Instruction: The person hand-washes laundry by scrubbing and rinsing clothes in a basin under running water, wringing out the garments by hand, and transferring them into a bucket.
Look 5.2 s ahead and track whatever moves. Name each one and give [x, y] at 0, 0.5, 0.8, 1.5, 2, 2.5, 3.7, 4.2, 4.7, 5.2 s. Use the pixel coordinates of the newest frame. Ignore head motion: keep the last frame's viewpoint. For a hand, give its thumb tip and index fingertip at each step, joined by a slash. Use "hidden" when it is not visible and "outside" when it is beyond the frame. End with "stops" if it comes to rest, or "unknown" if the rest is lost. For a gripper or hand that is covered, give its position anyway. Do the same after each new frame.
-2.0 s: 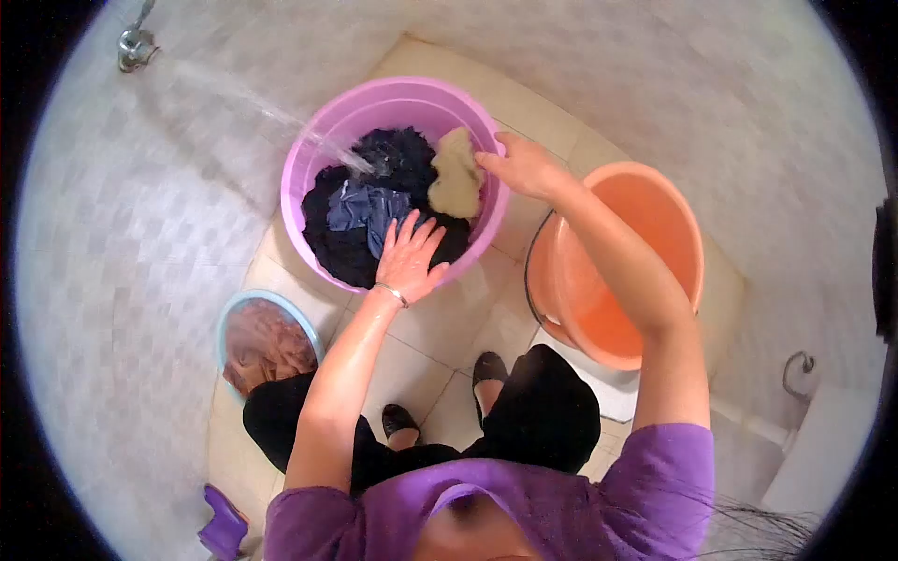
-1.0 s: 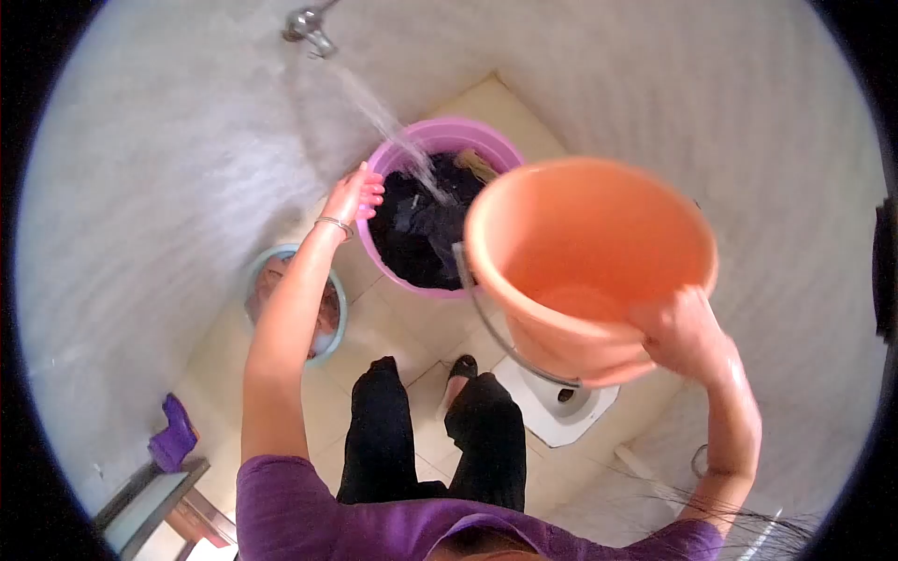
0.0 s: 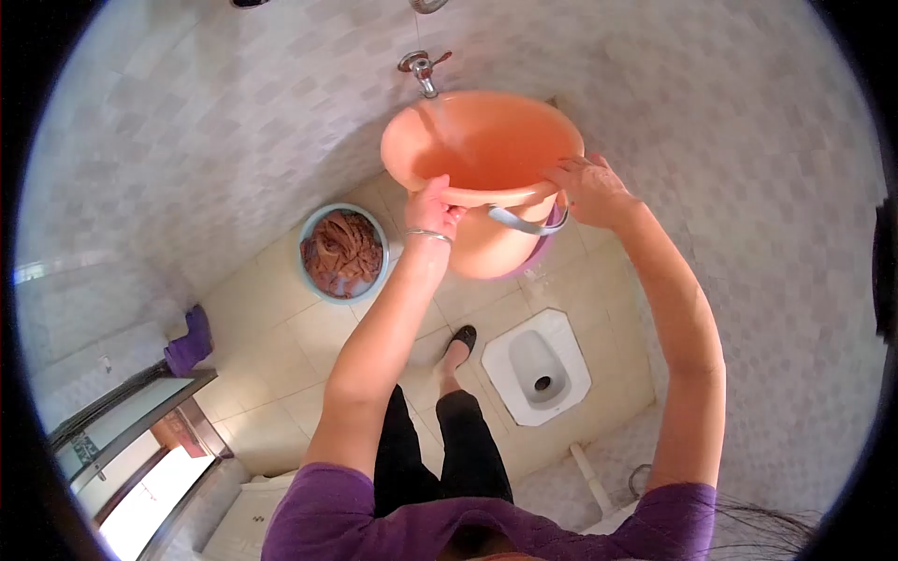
orange plastic bucket: [483, 171] [498, 169] [497, 170] [544, 234] [545, 248] [578, 278] [617, 280] [503, 58] stops
left hand: [444, 174]/[441, 171] [464, 167]/[460, 169] [460, 171]/[457, 171] [499, 263]/[486, 268] [473, 269]/[472, 275] [427, 327]/[424, 333] [315, 320]/[309, 321] [278, 242]/[279, 245] [308, 209]/[312, 212] [315, 208]/[321, 210]
right hand: [574, 192]/[550, 175] [574, 177]/[557, 170] [568, 181]/[554, 175] [545, 331]/[540, 324] [568, 315]/[563, 314] [533, 262]/[534, 261] [598, 309]/[600, 311] [519, 309]/[523, 309] [385, 292]/[374, 289] [380, 305]/[375, 300]

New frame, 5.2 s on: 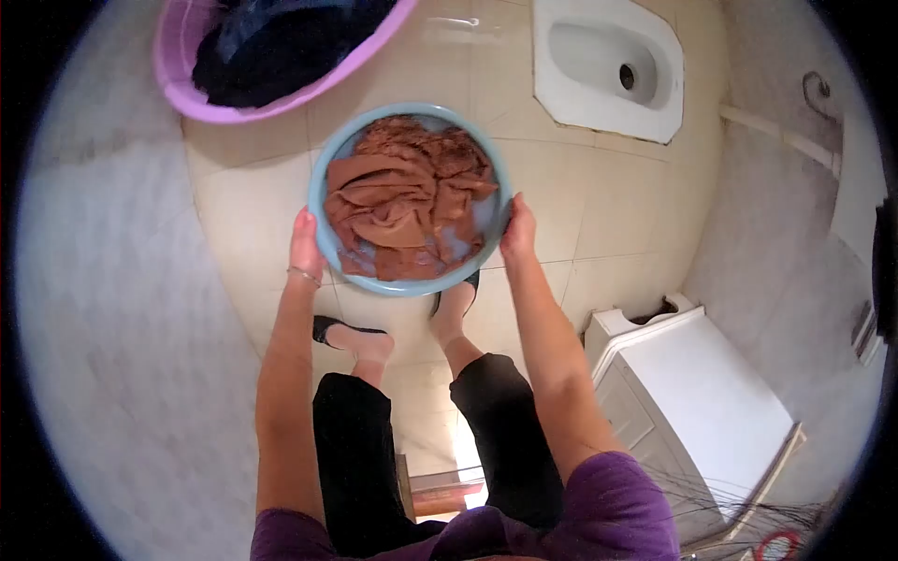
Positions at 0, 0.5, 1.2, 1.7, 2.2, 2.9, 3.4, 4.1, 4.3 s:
small blue basin with brown cloth: [410, 199] [423, 195] [308, 123] stops
dark navy garment: [274, 28] [274, 28] [274, 28] [137, 113] [153, 102] [152, 130] [161, 111] [147, 101] [150, 89]
left hand: [308, 212]/[316, 202] [339, 187]/[337, 177] unknown
right hand: [517, 194]/[502, 197] [540, 218]/[518, 214] [80, 99]/[97, 63] unknown

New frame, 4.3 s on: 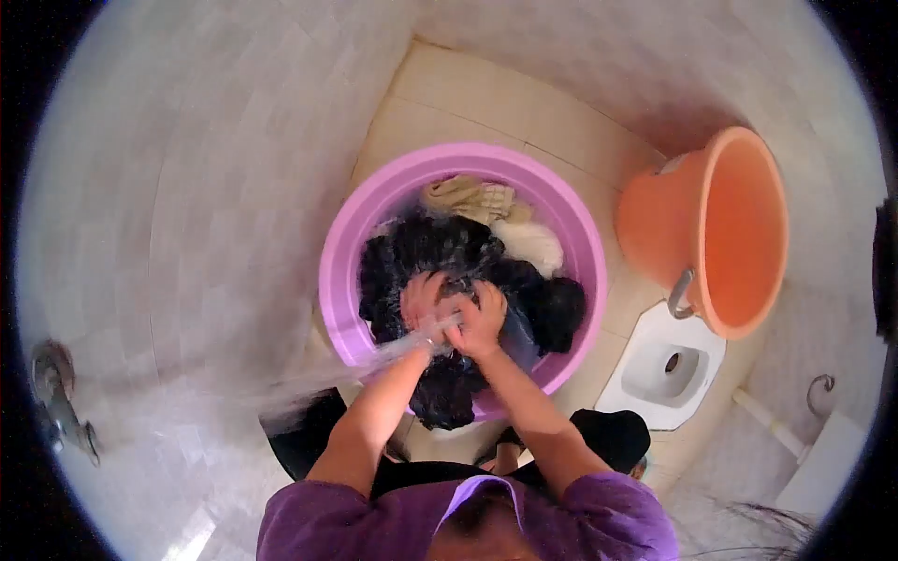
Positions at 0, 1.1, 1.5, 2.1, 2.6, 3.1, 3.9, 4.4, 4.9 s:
dark navy garment: [463, 288] [468, 300] [458, 308] [452, 312] [446, 303] [434, 273] [436, 302] [426, 274] [472, 293]
left hand: [452, 293]/[442, 274] [469, 332]/[451, 299] [446, 267]/[438, 252] [435, 298]/[432, 278] [441, 302]/[423, 273] [411, 230]/[406, 221] [424, 301]/[402, 276] [393, 239]/[390, 238] [359, 339]/[347, 330]
right hand: [445, 314]/[452, 300] [461, 339]/[477, 304] [448, 265]/[462, 255] [436, 315]/[451, 293] [438, 311]/[452, 284] [403, 215]/[414, 198] [425, 304]/[440, 282] [419, 292]/[431, 268] [524, 453]/[512, 411]

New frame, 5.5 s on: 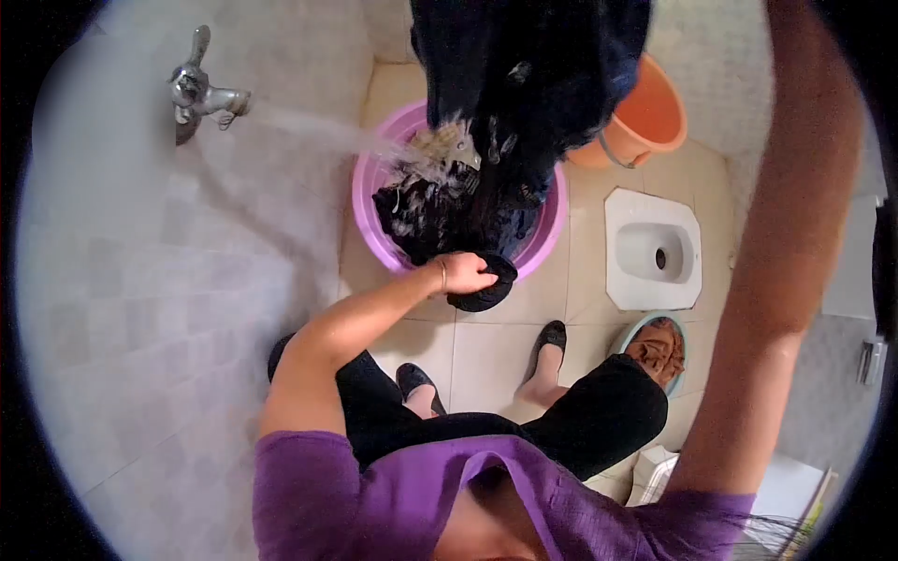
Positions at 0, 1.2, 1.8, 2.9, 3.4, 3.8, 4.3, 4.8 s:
dark navy garment: [526, 84] [519, 49] [444, 135] [435, 179] [475, 234] [457, 215] [443, 193] hidden
beige knit garment: [442, 151] [482, 201] [476, 145] stops
white garment: [501, 140] [501, 140] [501, 140] [501, 140] [449, 183] stops
black garment: [480, 280] [470, 248] stops
left hand: [493, 279]/[473, 279] [494, 247]/[495, 219] [439, 144]/[435, 122] [393, 161]/[390, 161] [454, 204]/[448, 192] [434, 184]/[430, 189] [409, 155]/[414, 153] [472, 209]/[450, 190]

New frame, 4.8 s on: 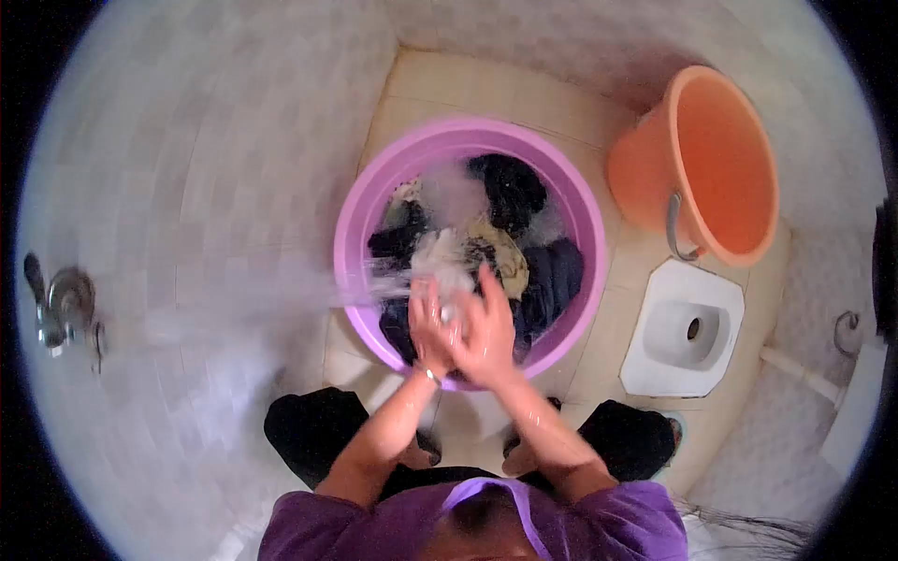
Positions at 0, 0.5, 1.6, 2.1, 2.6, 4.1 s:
white garment: [442, 264] [455, 270] [482, 313] stops
yellow floral patterned garment: hidden hidden [531, 214] hidden hidden [460, 197]
left hand: [464, 314]/[442, 281] [462, 279]/[456, 270] [448, 178]/[460, 172] [471, 326]/[464, 297] [471, 224]/[467, 229] [460, 261]/[448, 243]
right hand: [442, 325]/[460, 293] [463, 279]/[473, 279] [495, 280]/[493, 260] [465, 333]/[477, 317] [490, 219]/[494, 217] [462, 242]/[479, 234]

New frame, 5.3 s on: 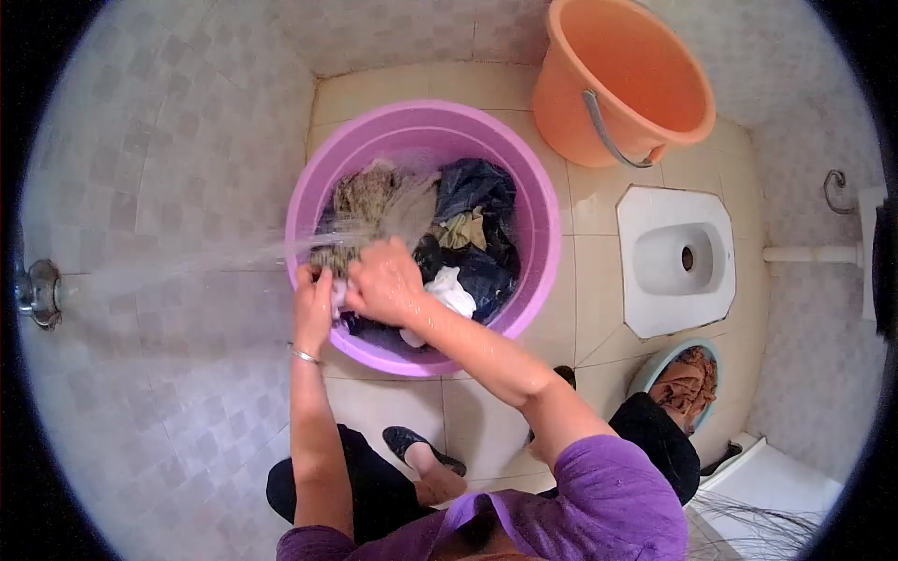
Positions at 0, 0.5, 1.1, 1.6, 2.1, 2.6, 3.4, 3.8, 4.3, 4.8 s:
dark blue shorts: [474, 196] [464, 192] [458, 151] outside [377, 169] [416, 179] [367, 153] [357, 131] [381, 158] [407, 121]
yellow floral patterned garment: [351, 224] [343, 260] [310, 257] [317, 285] [332, 287] [340, 296] [333, 281] [351, 314] stops
grey garment: [408, 208] [395, 211] [358, 258] [379, 275] [396, 258] [403, 259] [402, 281] [399, 318] stops
left hand: [325, 269]/[325, 263] [380, 235]/[373, 221] [322, 285]/[322, 271] [376, 343]/[369, 331] [405, 336]/[393, 320] [408, 330]/[396, 308] [407, 339]/[388, 312] [333, 180]/[312, 166] [249, 143]/[250, 132] [325, 41]/[328, 28]
right hand: [354, 289]/[365, 280] [441, 200]/[450, 167] [521, 34]/[510, 40] unknown

